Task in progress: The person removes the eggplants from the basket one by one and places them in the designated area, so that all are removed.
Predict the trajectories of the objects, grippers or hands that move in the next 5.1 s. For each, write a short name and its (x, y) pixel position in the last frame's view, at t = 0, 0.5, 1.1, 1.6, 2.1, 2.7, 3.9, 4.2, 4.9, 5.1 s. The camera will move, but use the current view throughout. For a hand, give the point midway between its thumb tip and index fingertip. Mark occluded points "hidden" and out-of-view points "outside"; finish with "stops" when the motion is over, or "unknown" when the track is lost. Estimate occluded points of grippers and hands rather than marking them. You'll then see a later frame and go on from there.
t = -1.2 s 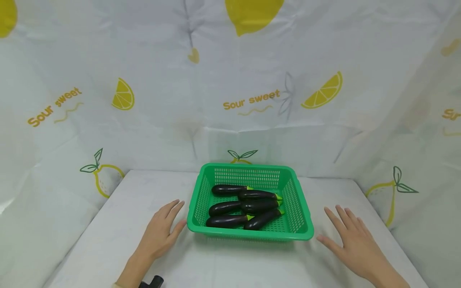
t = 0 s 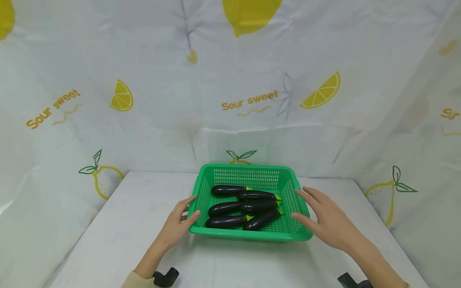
dark purple eggplant: (259, 206) (259, 206) (259, 206) (259, 206) (259, 206) (258, 206) (259, 209) (260, 206) (267, 204) (273, 201)
right hand: (301, 204) (290, 197) (281, 196) (276, 199) (269, 204) (263, 207) (260, 210) (262, 209) (272, 205) (277, 202)

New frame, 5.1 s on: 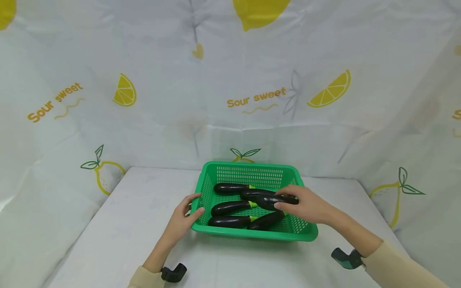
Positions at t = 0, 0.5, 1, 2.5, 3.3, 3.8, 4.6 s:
dark purple eggplant: (278, 201) (292, 193) (309, 185) (326, 199) (324, 204) stops
right hand: (282, 202) (297, 194) (315, 187) (329, 200) (328, 203) (328, 201) (323, 187)

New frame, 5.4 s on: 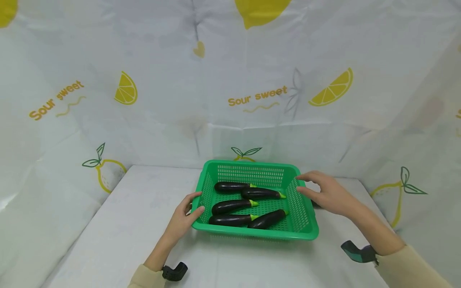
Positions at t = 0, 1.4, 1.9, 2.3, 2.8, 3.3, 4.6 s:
dark purple eggplant: (267, 218) (267, 218) (267, 218) (263, 218) (262, 218) (261, 217) (274, 203)
right hand: (303, 186) (266, 209) (261, 216) (260, 220) (260, 224) (261, 222) (274, 206)

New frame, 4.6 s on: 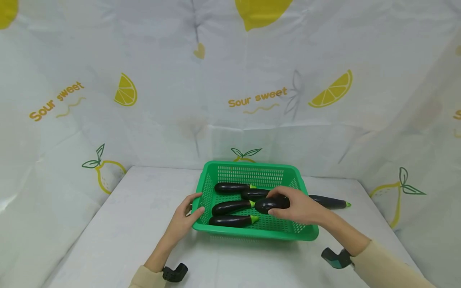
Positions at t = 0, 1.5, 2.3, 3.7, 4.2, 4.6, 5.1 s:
dark purple eggplant: (274, 204) (313, 199) (331, 201) (332, 212) (332, 211) (339, 214) (339, 214)
right hand: (274, 207) (312, 198) (332, 199) (328, 213) (328, 212) (331, 200) (324, 192)

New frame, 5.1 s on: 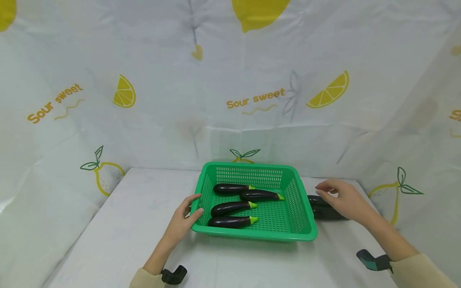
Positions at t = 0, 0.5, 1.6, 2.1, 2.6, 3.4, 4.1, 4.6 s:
right hand: (323, 192) (308, 185) (272, 175) (261, 177) (255, 183) (255, 191) stops

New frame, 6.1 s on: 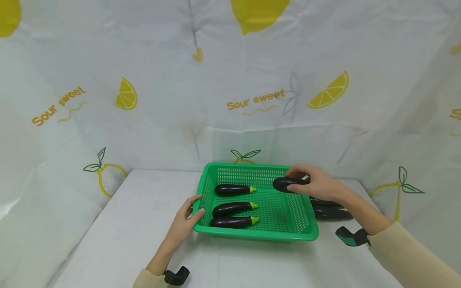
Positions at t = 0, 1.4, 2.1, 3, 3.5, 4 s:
dark purple eggplant: (292, 184) (334, 204) (334, 217) (334, 224) stops
right hand: (292, 184) (334, 203) (334, 218) (332, 227) (331, 220) (325, 210)

